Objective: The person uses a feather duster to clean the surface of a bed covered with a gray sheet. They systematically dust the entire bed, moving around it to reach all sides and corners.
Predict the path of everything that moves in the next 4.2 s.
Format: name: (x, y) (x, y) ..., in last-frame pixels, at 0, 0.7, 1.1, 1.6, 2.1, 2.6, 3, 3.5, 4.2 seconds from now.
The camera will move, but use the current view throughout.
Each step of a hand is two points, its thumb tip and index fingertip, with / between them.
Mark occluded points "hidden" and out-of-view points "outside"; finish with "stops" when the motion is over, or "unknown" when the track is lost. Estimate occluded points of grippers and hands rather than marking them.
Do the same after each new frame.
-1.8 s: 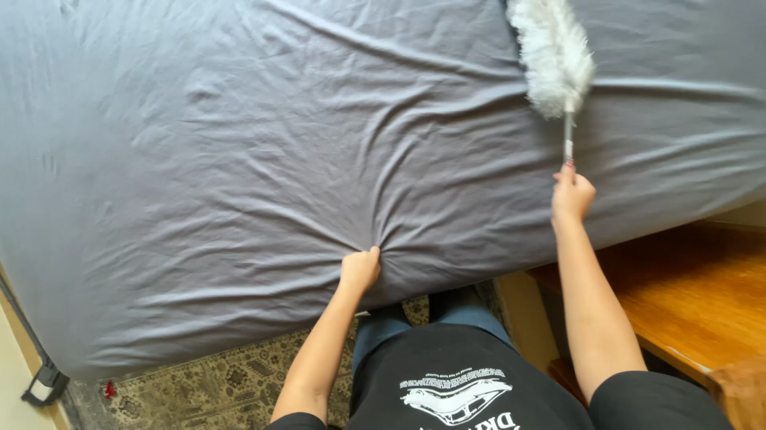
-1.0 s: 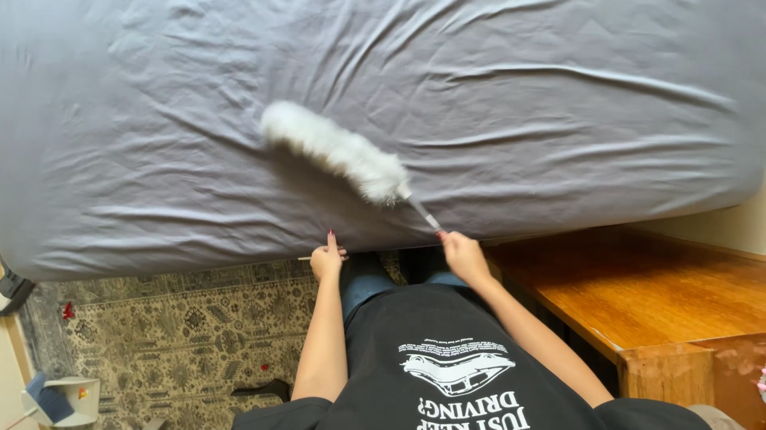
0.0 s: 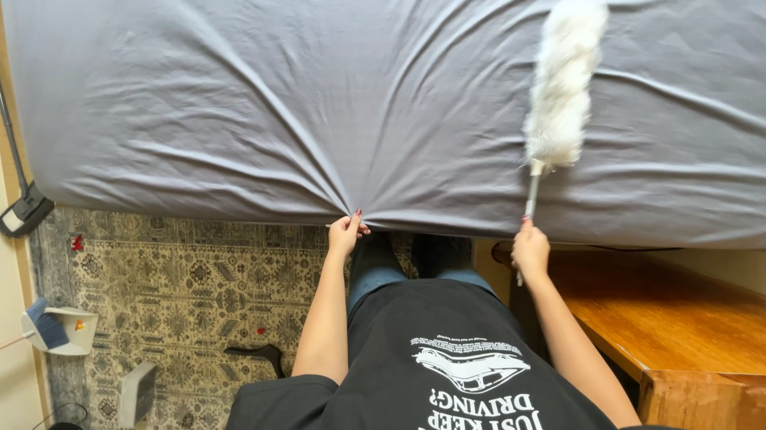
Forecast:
white feather duster: (555, 117) (504, 124) (348, 168) (309, 226) (326, 123) (342, 97) (309, 106) (257, 164) (320, 141)
left hand: (359, 211)/(363, 225) (348, 227)/(355, 229) (342, 226)/(347, 229) (295, 224)/(290, 227) (285, 202)/(296, 203) (275, 194)/(288, 196) (264, 204)/(282, 208) (254, 208)/(270, 218) (240, 216)/(251, 224)
right hand: (529, 219)/(518, 240) (490, 226)/(482, 248) (452, 241)/(458, 259) (411, 257)/(424, 265) (380, 214)/(388, 224) (359, 195)/(366, 211) (350, 198)/(356, 219) (343, 231)/(355, 248) (373, 242)/(381, 260)

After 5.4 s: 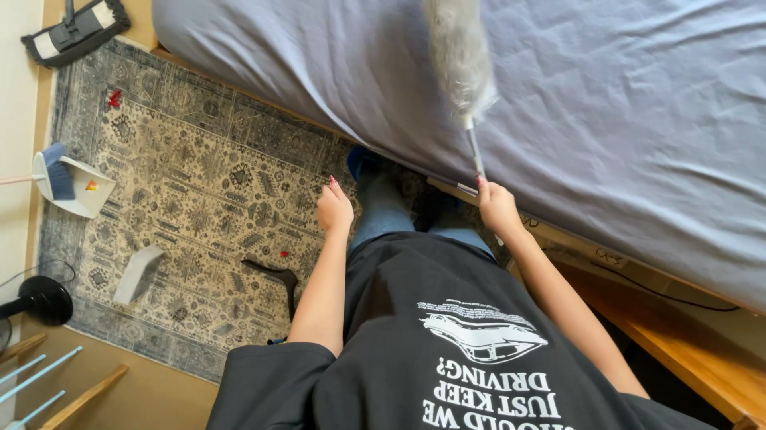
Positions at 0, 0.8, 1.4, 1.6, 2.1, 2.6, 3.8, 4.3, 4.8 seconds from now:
white feather duster: (463, 72) (315, 33) (356, 0) (240, 91) outside outside outside outside (172, 11)
left hand: (334, 180)/(334, 194) (242, 98)/(253, 113) (253, 95)/(279, 117) (256, 112)/(274, 116) (251, 103)/(281, 111) (201, 55)/(217, 66) (219, 7)/(218, 20) (219, 17)/(221, 26) (196, 76)/(200, 96)
right hand: (478, 180)/(479, 196) (360, 147)/(368, 165) (389, 121)/(396, 136) (343, 130)/(364, 144) (460, 55)/(482, 35) (232, 24)/outside outside outside (267, 98)/(256, 71)

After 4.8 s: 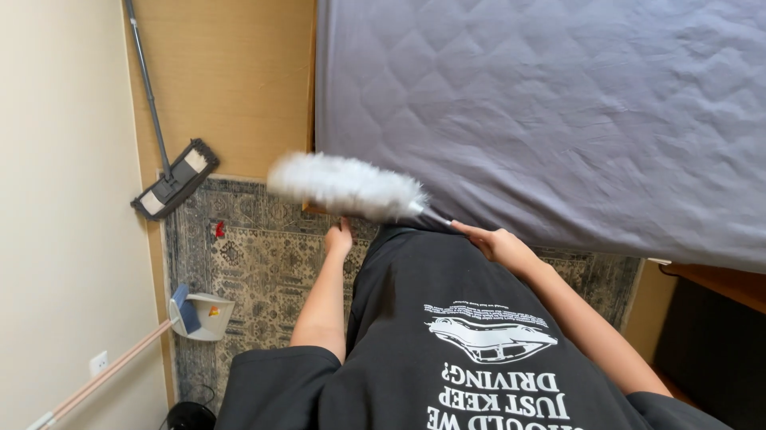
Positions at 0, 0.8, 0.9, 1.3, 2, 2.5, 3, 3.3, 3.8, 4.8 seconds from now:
white feather duster: (365, 191) (436, 123) (522, 120) (679, 201) outside (680, 205) outside (748, 196) outside outside
left hand: (344, 215)/(345, 227) (360, 227)/(359, 224) (363, 221)/(362, 217) (416, 191)/(413, 188) (517, 235)/(509, 223) (594, 238)/(591, 218) (585, 219)/(573, 208) (610, 204)/(601, 196) (733, 223)/(727, 213) outside
right hand: (477, 246)/(455, 222) (499, 245)/(494, 222) (535, 248)/(538, 227) (574, 281)/(594, 267) (686, 359)/(705, 356) (683, 326)/(686, 316) (718, 313)/(747, 299) (725, 312)/(738, 295) outside outside

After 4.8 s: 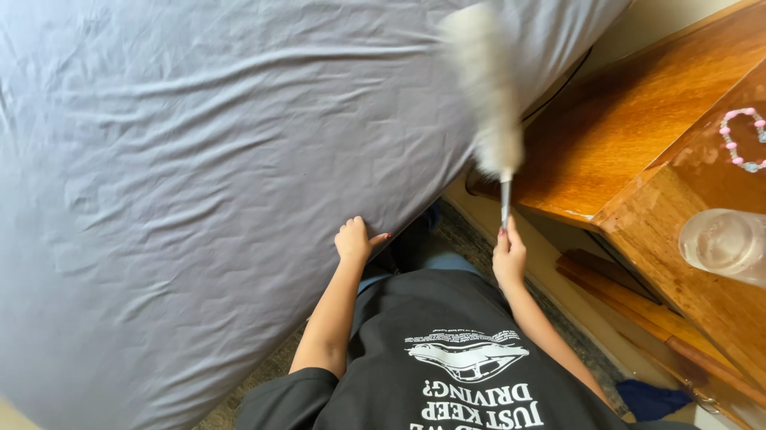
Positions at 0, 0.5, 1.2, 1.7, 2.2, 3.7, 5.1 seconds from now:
white feather duster: (491, 113) (388, 151) (276, 218) outside outside (233, 110) (412, 87)
left hand: (389, 238)/(359, 229) (387, 236)/(361, 236) (385, 239)/(364, 242) (365, 199)/(350, 206) (361, 177)/(341, 185) (352, 183)/(340, 188) (327, 309)/(328, 310)
right hand: (495, 235)/(499, 215) (476, 231)/(472, 218) (387, 215)/(370, 204) (440, 97)/(446, 76) (466, 77)/(462, 65) (340, 162)/(331, 154) (431, 190)/(427, 177)

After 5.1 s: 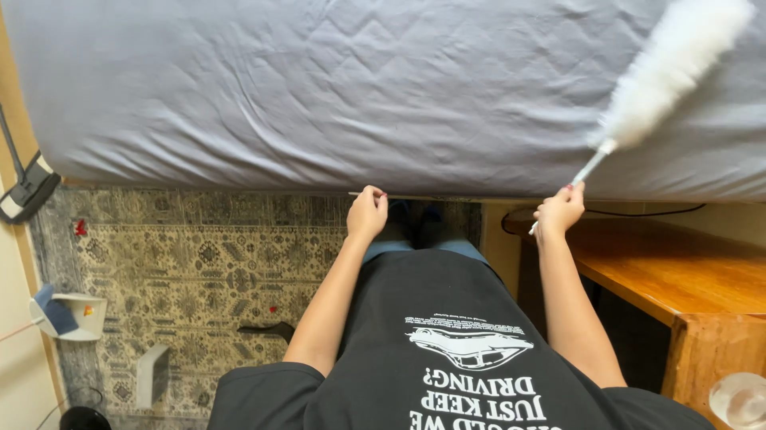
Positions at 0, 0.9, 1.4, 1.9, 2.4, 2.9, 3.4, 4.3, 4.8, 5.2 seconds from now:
white feather duster: (652, 93) (414, 137) (520, 214) (211, 195) (186, 201) (58, 216) outside outside outside outside
left hand: (385, 196)/(380, 197) (413, 209)/(411, 201) (450, 231)/(444, 228) (262, 245)/(268, 246) (209, 264)/(214, 263) (115, 267)/(132, 269) outside outside outside outside
right hand: (561, 184)/(565, 173) (462, 240)/(454, 239) (465, 248)/(460, 250) (451, 240)/(447, 245) (350, 230)/(346, 230) (182, 279)/(182, 275) (59, 210)/(70, 227) outside outside outside

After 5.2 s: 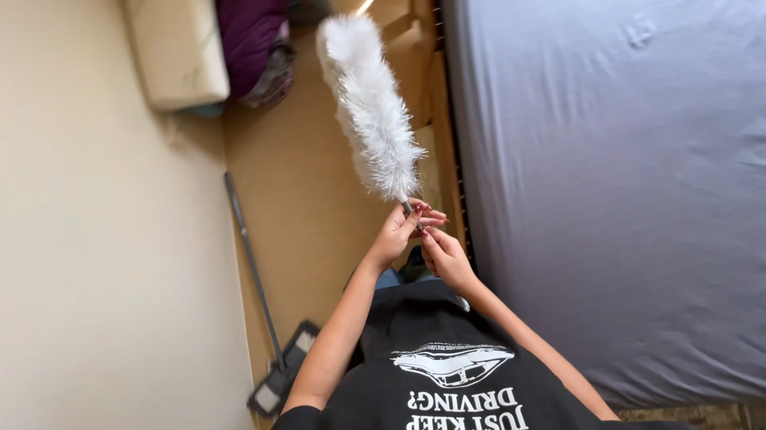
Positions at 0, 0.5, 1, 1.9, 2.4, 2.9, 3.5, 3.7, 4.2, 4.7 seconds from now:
white feather duster: (381, 134) (559, 75) (543, 35) (648, 111) outside (617, 0) outside (616, 98) outside (597, 103)
left hand: (416, 208)/(425, 209) (437, 104)/(449, 112) outside/(425, 13) outside outside outside outside outside outside outside
right hand: (426, 236)/(417, 241) (517, 172)/(533, 155) (460, 89)/(460, 91) (565, 109)/(558, 109) outside outside/(535, 4) outside (580, 65)/(587, 76) outside (546, 82)/(552, 91)

